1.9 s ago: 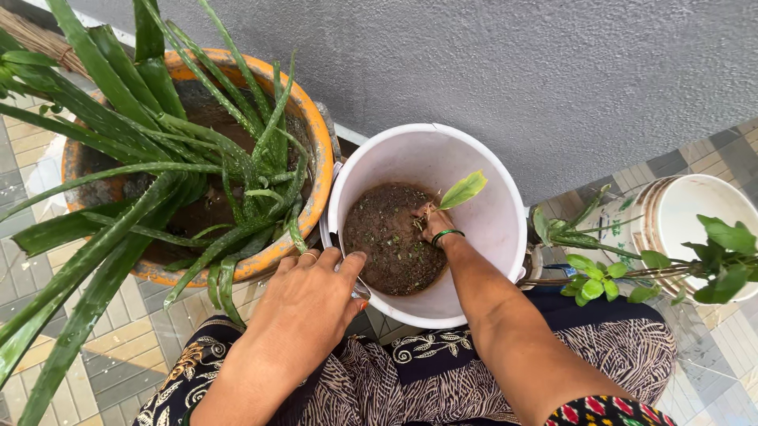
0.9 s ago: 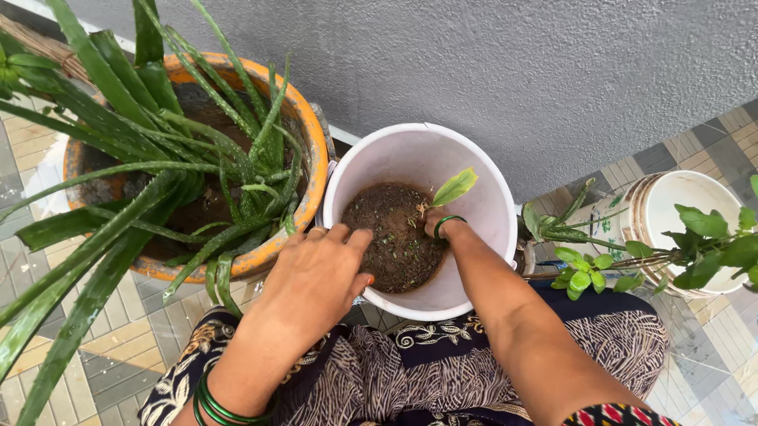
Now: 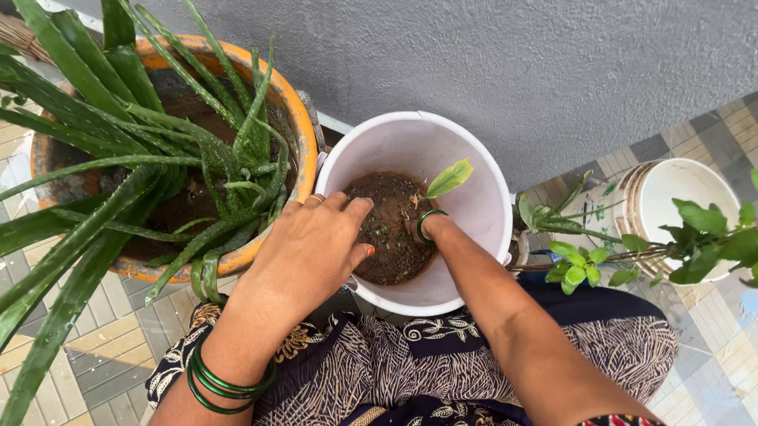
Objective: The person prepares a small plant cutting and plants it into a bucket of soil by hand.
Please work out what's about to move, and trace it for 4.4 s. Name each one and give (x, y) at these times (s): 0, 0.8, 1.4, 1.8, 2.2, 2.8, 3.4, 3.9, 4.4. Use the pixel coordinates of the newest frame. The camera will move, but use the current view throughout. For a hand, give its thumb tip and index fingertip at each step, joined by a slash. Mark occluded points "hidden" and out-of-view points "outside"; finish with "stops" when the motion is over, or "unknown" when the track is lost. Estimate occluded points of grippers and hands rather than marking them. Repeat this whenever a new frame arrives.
left hand: (366, 253)/(360, 212) (354, 262)/(346, 227) (349, 274)/(344, 237) (347, 274)/(342, 236) (339, 282)/(334, 243) (335, 275)/(323, 241) (336, 285)/(329, 246) (338, 278)/(336, 234) (383, 270)/(387, 221)
right hand: (420, 235)/(405, 216) (428, 252)/(394, 224) (415, 256)/(391, 220) (418, 256)/(392, 222) (397, 240)/(386, 212) (399, 240)/(390, 208) (399, 239)/(392, 208) (396, 233)/(392, 207) (388, 249)/(388, 239)

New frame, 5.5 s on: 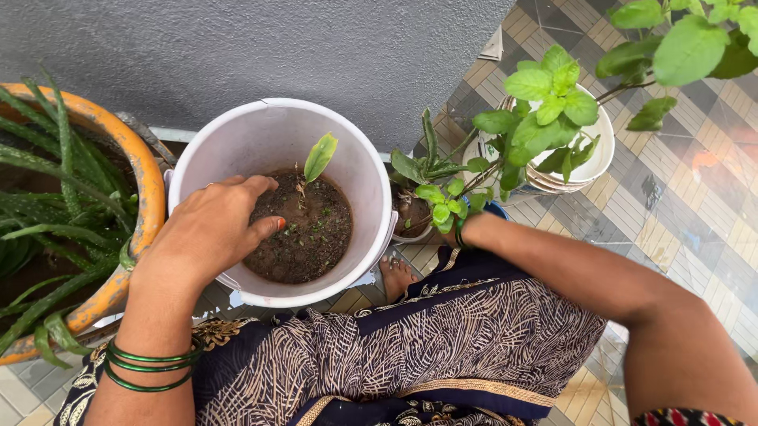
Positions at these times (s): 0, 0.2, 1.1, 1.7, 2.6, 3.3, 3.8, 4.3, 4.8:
left hand: (277, 223)/(269, 186) (283, 218)/(275, 181) (294, 220)/(286, 185) (294, 219)/(287, 185) (290, 209)/(281, 175) (239, 235)/(224, 196) (217, 262)/(200, 226) (196, 290)/(177, 258) (198, 293)/(178, 262)
right hand: (451, 239)/(453, 238) (433, 216)/(432, 219) (413, 222)/(413, 229) (411, 219)/(412, 228) (438, 230)/(444, 239) (344, 227)/(356, 236) (349, 211)/(345, 215) (350, 197)/(332, 188) (343, 196)/(333, 189)

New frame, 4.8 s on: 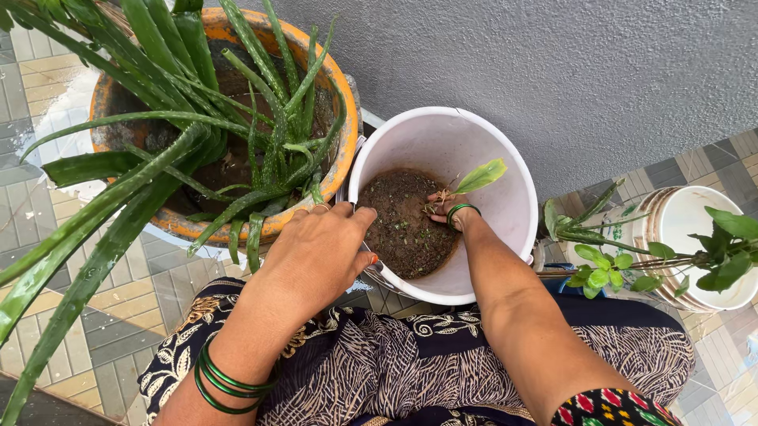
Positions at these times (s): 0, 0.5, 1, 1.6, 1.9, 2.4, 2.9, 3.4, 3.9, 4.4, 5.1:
left hand: (373, 260)/(363, 226) (375, 261)/(363, 231) (376, 266)/(367, 235) (376, 266)/(368, 232) (374, 267)/(368, 231) (375, 267)/(371, 229) (374, 266)/(371, 225) (378, 266)/(376, 226) stops
right hand: (435, 209)/(428, 199) (436, 206)/(430, 199) (442, 198)/(438, 193) (427, 209)/(425, 195) (423, 218)/(417, 204) (428, 215)/(419, 207) (429, 209)/(430, 199) (429, 200)/(425, 203) (428, 209)/(419, 210) (433, 218)/(412, 213) (423, 231)/(428, 220)

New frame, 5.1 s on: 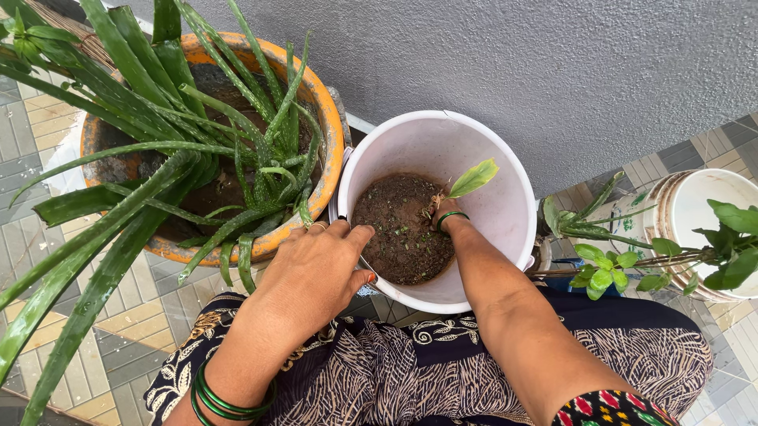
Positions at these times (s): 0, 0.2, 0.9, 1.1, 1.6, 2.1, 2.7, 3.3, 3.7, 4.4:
right hand: (430, 228)/(434, 217) (427, 226)/(432, 207) (431, 219)/(428, 208) (430, 216)/(430, 204) (427, 209)/(428, 202) (423, 207)/(427, 202) (428, 226)/(437, 220) (426, 220)/(440, 198) (429, 213)/(441, 201) (428, 201)/(436, 197)

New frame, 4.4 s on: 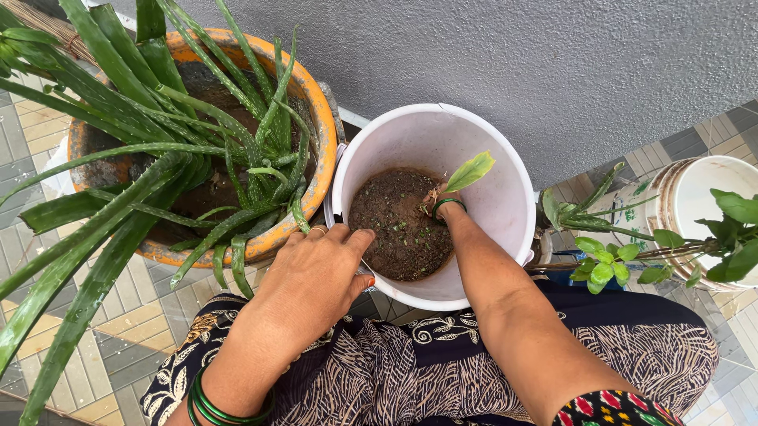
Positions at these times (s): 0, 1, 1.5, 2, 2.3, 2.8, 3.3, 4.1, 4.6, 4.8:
right hand: (426, 195)/(435, 191) (431, 184)/(430, 179) (434, 187)/(430, 180) (434, 182)/(431, 191) (431, 184)/(428, 197) (436, 181)/(428, 194) (442, 177)/(428, 192) (437, 181)/(429, 189) (434, 181)/(428, 185) (431, 181)/(427, 182)

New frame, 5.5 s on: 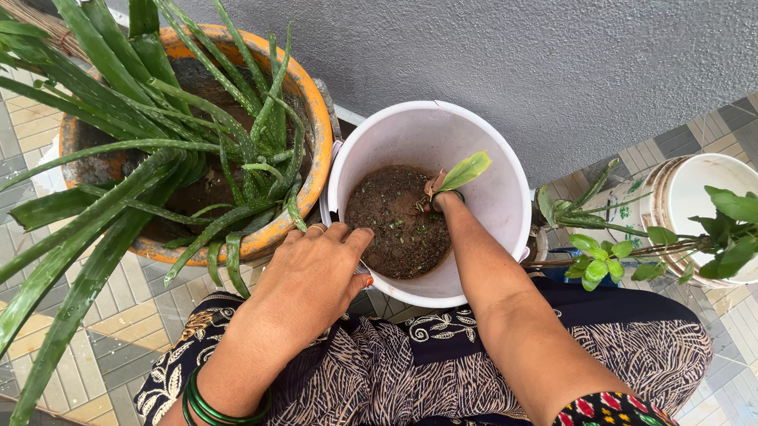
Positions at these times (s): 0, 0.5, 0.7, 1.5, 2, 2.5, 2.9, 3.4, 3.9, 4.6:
right hand: (433, 179)/(430, 183) (438, 177)/(433, 195) (430, 187)/(431, 191) (412, 215)/(428, 217) (411, 208)/(433, 226) (409, 209)/(431, 227) (411, 201)/(429, 230) (421, 223)/(434, 230) (425, 213)/(439, 211) (420, 219)/(434, 216)

